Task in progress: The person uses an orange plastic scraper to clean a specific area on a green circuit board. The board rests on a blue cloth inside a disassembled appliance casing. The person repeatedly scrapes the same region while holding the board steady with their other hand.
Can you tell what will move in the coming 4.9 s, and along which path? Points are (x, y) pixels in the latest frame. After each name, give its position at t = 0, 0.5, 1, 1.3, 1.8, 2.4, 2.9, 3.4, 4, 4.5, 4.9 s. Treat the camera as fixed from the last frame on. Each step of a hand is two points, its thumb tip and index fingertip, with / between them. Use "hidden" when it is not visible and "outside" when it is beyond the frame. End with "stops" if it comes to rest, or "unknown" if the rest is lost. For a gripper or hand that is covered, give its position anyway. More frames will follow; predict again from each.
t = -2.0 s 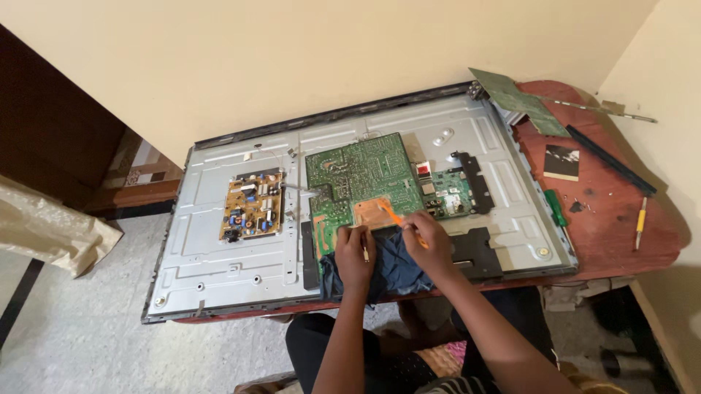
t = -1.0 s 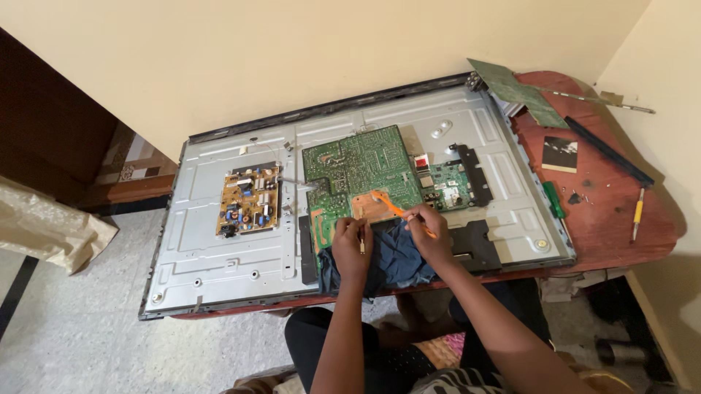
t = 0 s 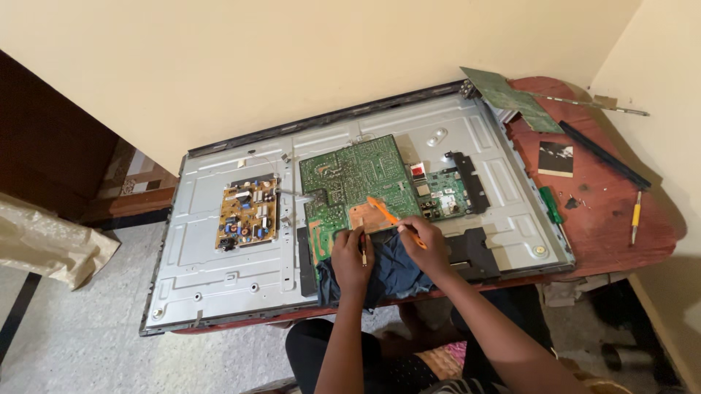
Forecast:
orange toothbrush: (396, 222) (398, 220) (396, 223) (394, 223) (394, 225) (391, 219) (384, 222) (388, 219) (400, 226) (414, 224) (412, 239)
right hand: (402, 228)/(400, 225) (401, 228)/(401, 223) (399, 232)/(400, 225) (397, 234)/(397, 226) (403, 229)/(399, 225) (393, 229)/(390, 224) (389, 231)/(384, 226) (395, 229)/(390, 227) (412, 224)/(408, 227) (420, 223)/(415, 223) (417, 250)/(416, 242)

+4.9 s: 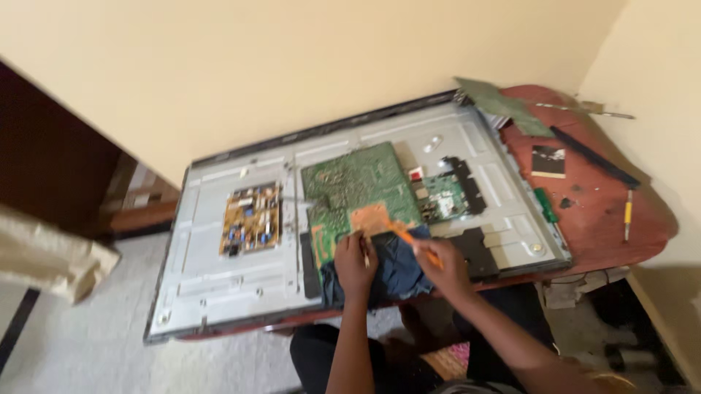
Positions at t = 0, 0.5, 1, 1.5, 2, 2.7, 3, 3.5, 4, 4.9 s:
orange toothbrush: (413, 242) (407, 228) (484, 173) (393, 192) (381, 193) stops
small red and black scraping tool: (365, 254) (356, 255) (358, 262) (361, 255) (363, 239) (388, 203) (388, 206) (401, 219) (402, 208) (391, 209)
left hand: (367, 239)/(363, 234) (357, 239)/(351, 230) (359, 243)/(354, 235) (361, 242)/(357, 233) (364, 239)/(354, 239) (369, 243)/(347, 231) (368, 244)/(358, 234) (366, 243)/(361, 237) (364, 243)/(362, 238) (377, 245)/(368, 227)
right hand: (418, 252)/(418, 244) (406, 233)/(406, 217) (484, 201)/(484, 183) (413, 204)/(400, 185) (366, 233)/(362, 218) (390, 185)/(388, 181) (381, 211)/(379, 204) (391, 219)/(393, 218) (391, 208)/(395, 204) (384, 215)/(388, 210)

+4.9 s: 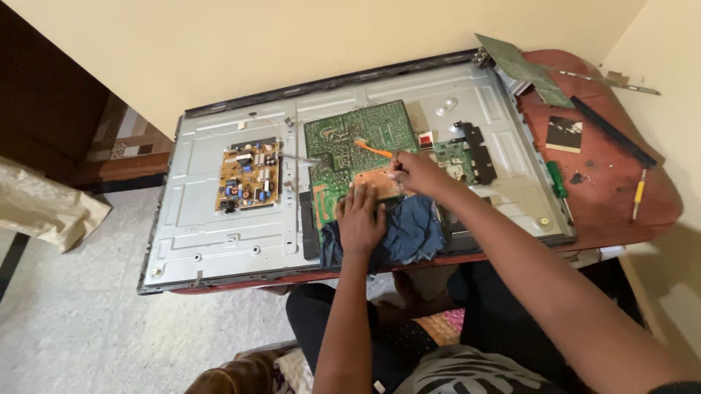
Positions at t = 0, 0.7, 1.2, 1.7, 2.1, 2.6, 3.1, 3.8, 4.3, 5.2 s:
small red and black scraping tool: (396, 170) (411, 185) (382, 165) (390, 171) (396, 176) (410, 178) (401, 167) hidden hidden (386, 173)
right hand: (389, 175)/(393, 170) (408, 178)/(411, 176) (382, 173)/(384, 165) (390, 174)/(391, 166) (389, 168)/(390, 172) (402, 177)/(405, 176) (395, 172)/(397, 170) (383, 181)/(382, 168) (377, 182)/(378, 173) (387, 181)/(382, 176)

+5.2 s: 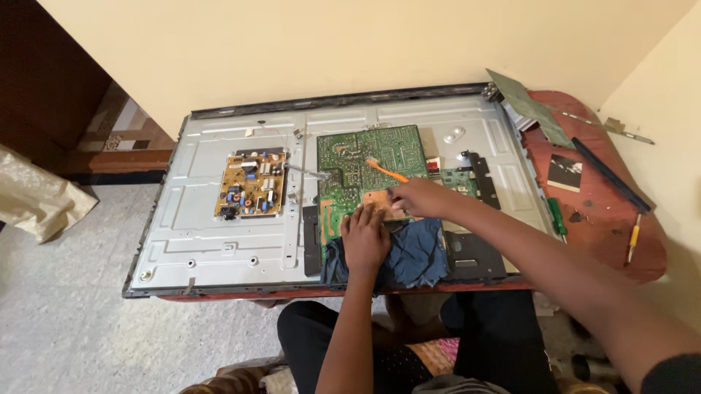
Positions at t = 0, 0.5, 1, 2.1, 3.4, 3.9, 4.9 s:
small red and black scraping tool: (395, 199) (378, 202) (371, 210) (423, 202) (425, 207) (409, 209) (419, 214)
left hand: (381, 227)/(379, 212) (381, 227)/(366, 204) (383, 226)/(359, 206) (383, 229)/(364, 197) (381, 226)/(375, 214) stops
right hand: (396, 208)/(391, 202) (387, 220)/(384, 209) (381, 221)/(375, 217) (414, 201)/(426, 207) (430, 206)/(437, 199) (421, 204)/(411, 208) (437, 221)/(417, 212)

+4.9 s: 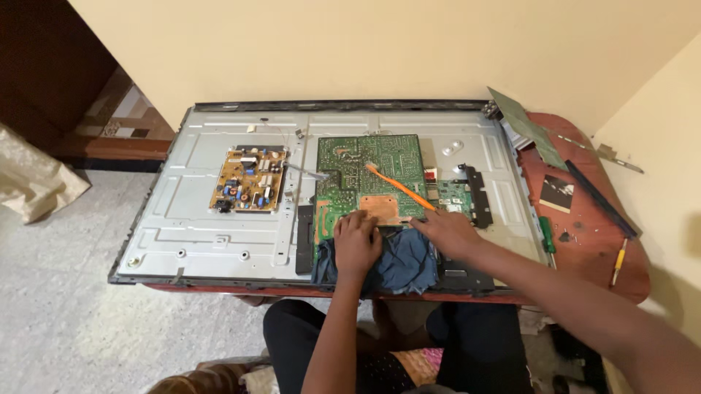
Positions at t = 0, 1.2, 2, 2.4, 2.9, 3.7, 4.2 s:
small red and black scraping tool: (414, 221) (407, 214) (405, 218) (402, 215) (404, 217) (407, 216) (404, 211)
right hand: (431, 229)/(411, 218) (424, 211)/(408, 213) (425, 214)/(407, 214) (426, 214)/(408, 214) (425, 217)/(408, 219) (433, 223)/(408, 215) (429, 223)/(409, 209)

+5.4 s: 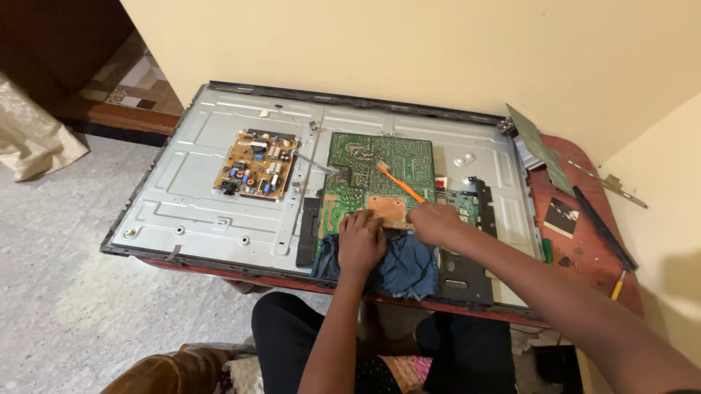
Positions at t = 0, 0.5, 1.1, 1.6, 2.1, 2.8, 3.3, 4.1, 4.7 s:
small red and black scraping tool: hidden hidden (414, 196) (412, 200) (405, 240) (435, 234) (438, 243) (437, 245) (456, 243)
left hand: (381, 231)/(381, 222) (375, 229)/(377, 219) (379, 229)/(381, 219) (381, 229)/(382, 219) (381, 228)/(381, 216) (383, 233)/(396, 217) (388, 238)/(406, 225) (386, 234)/(401, 220) (388, 234)/(396, 219)
right hand: (423, 233)/(412, 224) (417, 252)/(410, 248) (408, 197)/(411, 191) (406, 199)/(407, 195) (397, 234)/(396, 234) (420, 229)/(430, 231) (421, 235)/(429, 234) (418, 237)/(427, 237) (454, 219)/(451, 223)

